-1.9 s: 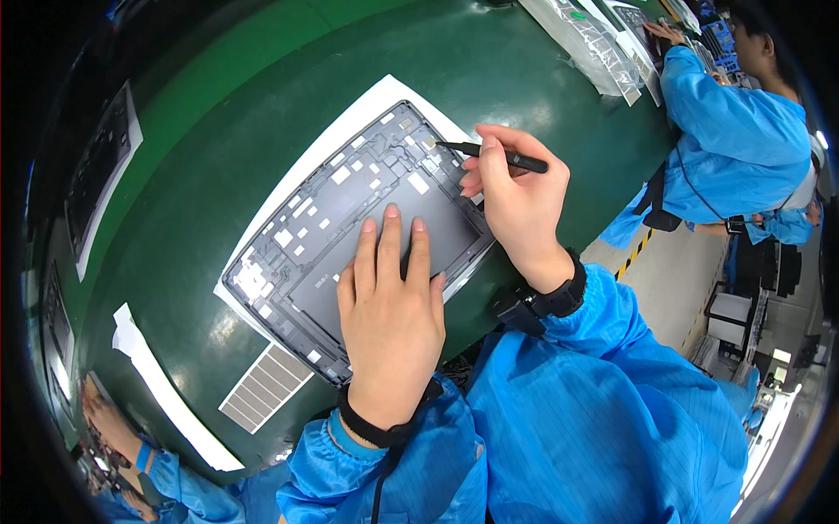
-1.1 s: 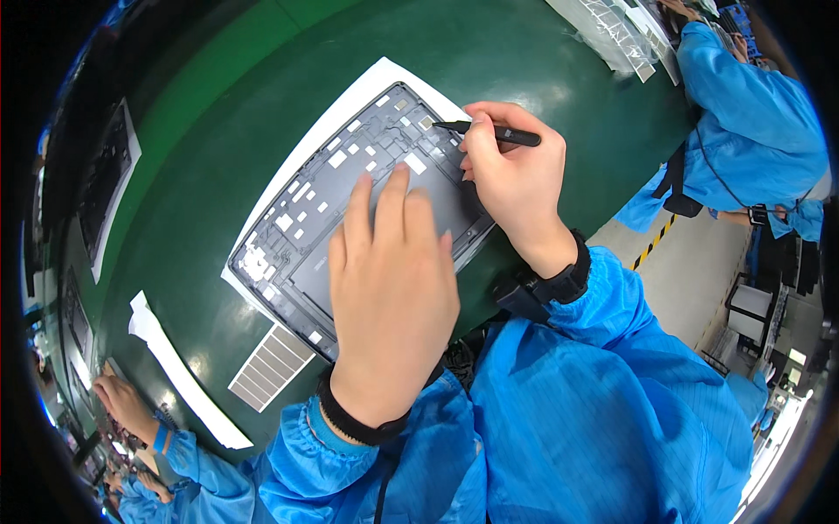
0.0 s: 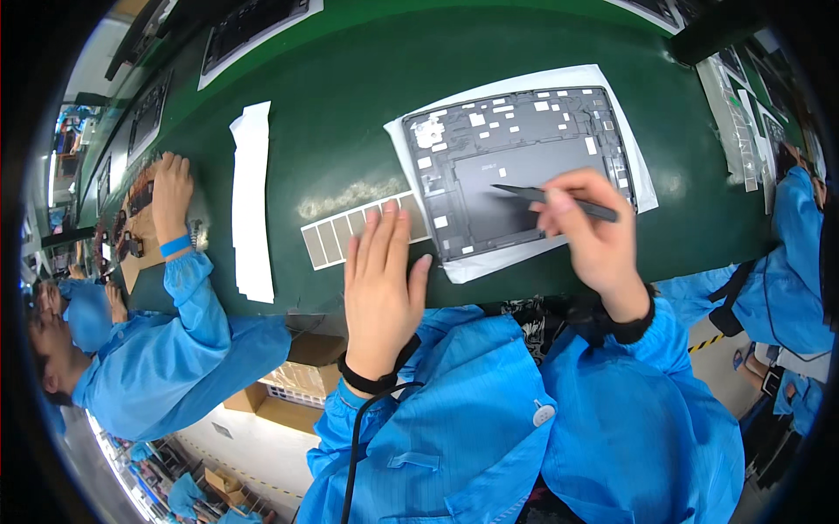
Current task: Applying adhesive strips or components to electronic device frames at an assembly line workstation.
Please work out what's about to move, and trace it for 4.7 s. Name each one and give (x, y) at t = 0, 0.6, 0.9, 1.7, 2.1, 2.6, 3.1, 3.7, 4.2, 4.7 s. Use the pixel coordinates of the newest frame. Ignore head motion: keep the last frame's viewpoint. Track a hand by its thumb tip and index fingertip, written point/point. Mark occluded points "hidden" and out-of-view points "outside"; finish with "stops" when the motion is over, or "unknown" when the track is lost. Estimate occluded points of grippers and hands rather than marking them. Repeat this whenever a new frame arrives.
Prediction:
black tweezers: (556, 200) (471, 204) (461, 200) (479, 175) (480, 148) (481, 145) (506, 133) (459, 203) (455, 212) (461, 204)
small gray adhesive patch: hidden hidden hidden (415, 189) (424, 164) stops
left hand: (426, 261)/(413, 213) (417, 265)/(400, 226) (420, 260)/(413, 223) (419, 259)/(420, 228) (439, 225)/(429, 208) (449, 224)/(439, 203) (480, 207)/(422, 143) (441, 282)/(436, 244) (444, 280)/(440, 241) unknown
right hand: (558, 192)/(550, 191) (460, 201)/(460, 204) (448, 194)/(453, 200) (464, 164)/(459, 156) (470, 138)/(470, 133) (472, 136)/(474, 133) (499, 120)/(502, 130) (445, 200)/(451, 205) (441, 205)/(452, 210) (446, 195)/(444, 195)

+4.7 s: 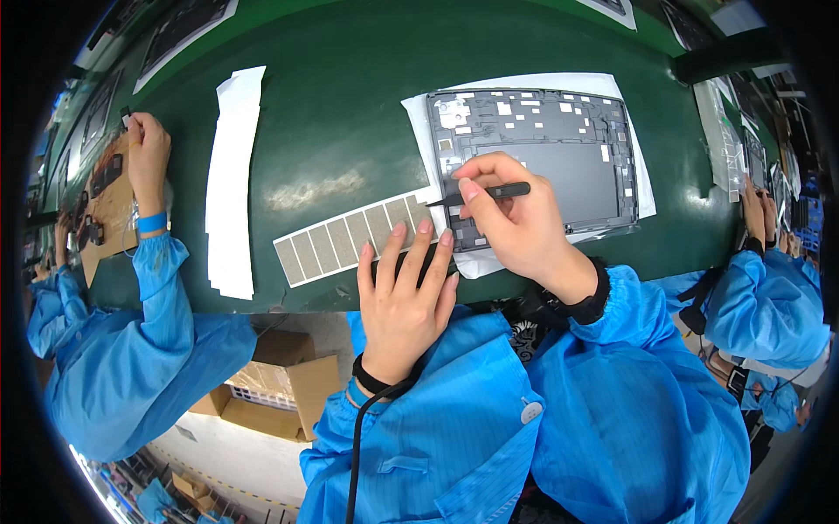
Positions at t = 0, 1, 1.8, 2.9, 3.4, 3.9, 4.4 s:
black tweezers: (480, 195) (513, 203) (483, 202) (470, 204) (677, 197) (650, 184) (651, 177)
small gray adhesive patch: hidden hidden hidden (416, 223) (633, 188) (615, 186) (616, 183)
right hand: (465, 184)/(460, 184) (503, 195)/(496, 191) (470, 196)/(477, 202) (460, 196)/(454, 192) (678, 184)/(686, 171) (647, 174)/(654, 169) (645, 168)/(652, 166)

